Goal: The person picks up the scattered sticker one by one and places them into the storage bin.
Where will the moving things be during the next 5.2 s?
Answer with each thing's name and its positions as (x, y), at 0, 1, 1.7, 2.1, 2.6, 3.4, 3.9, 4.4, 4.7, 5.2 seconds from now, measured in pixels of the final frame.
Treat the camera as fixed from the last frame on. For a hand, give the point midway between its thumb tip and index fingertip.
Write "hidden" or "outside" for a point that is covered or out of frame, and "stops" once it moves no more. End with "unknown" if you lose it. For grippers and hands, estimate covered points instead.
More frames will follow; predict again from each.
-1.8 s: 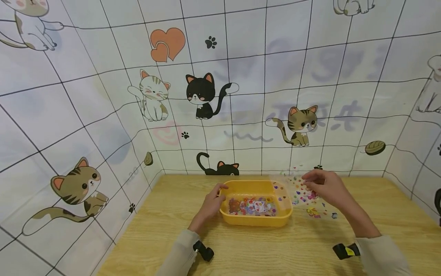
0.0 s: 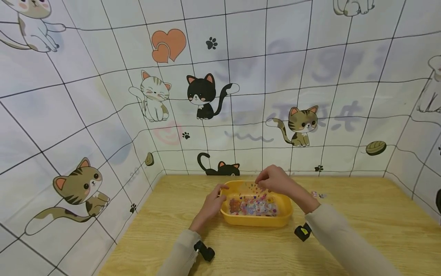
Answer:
clear sticker sheet with small colorful dots: (254, 195) (255, 204) stops
right hand: (260, 185) (262, 194) (267, 198) (267, 204) (268, 206) (266, 202) (272, 191) (290, 188) (304, 192) (323, 201)

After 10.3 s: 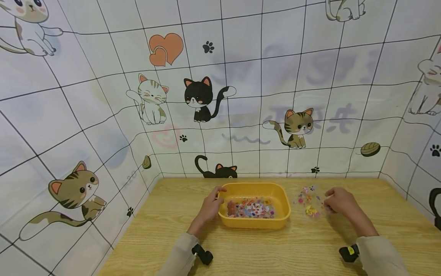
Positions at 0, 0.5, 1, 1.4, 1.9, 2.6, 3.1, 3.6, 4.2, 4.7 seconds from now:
clear sticker sheet with yellow and pink cartoon figures: (311, 202) (312, 196) (309, 189) (306, 187) (304, 184) (300, 183) (287, 182) (273, 182) (257, 181) (246, 184)
right hand: (329, 197) (329, 189) (327, 182) (324, 181) (321, 179) (316, 177) (302, 175) (287, 175) (271, 173) (259, 174)

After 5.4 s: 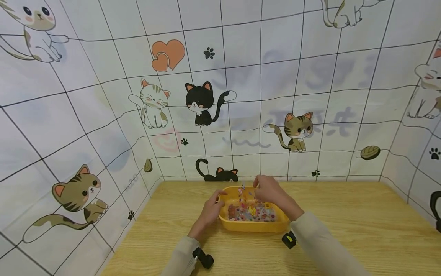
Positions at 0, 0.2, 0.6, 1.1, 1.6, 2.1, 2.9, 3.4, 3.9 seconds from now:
clear sticker sheet with yellow and pink cartoon figures: (249, 201) (248, 202) (247, 206) (252, 207) (254, 208) (255, 209) stops
right hand: (258, 191) (261, 195) (267, 197) (270, 201) (271, 202) (272, 205) (271, 215) (269, 213) (280, 198)

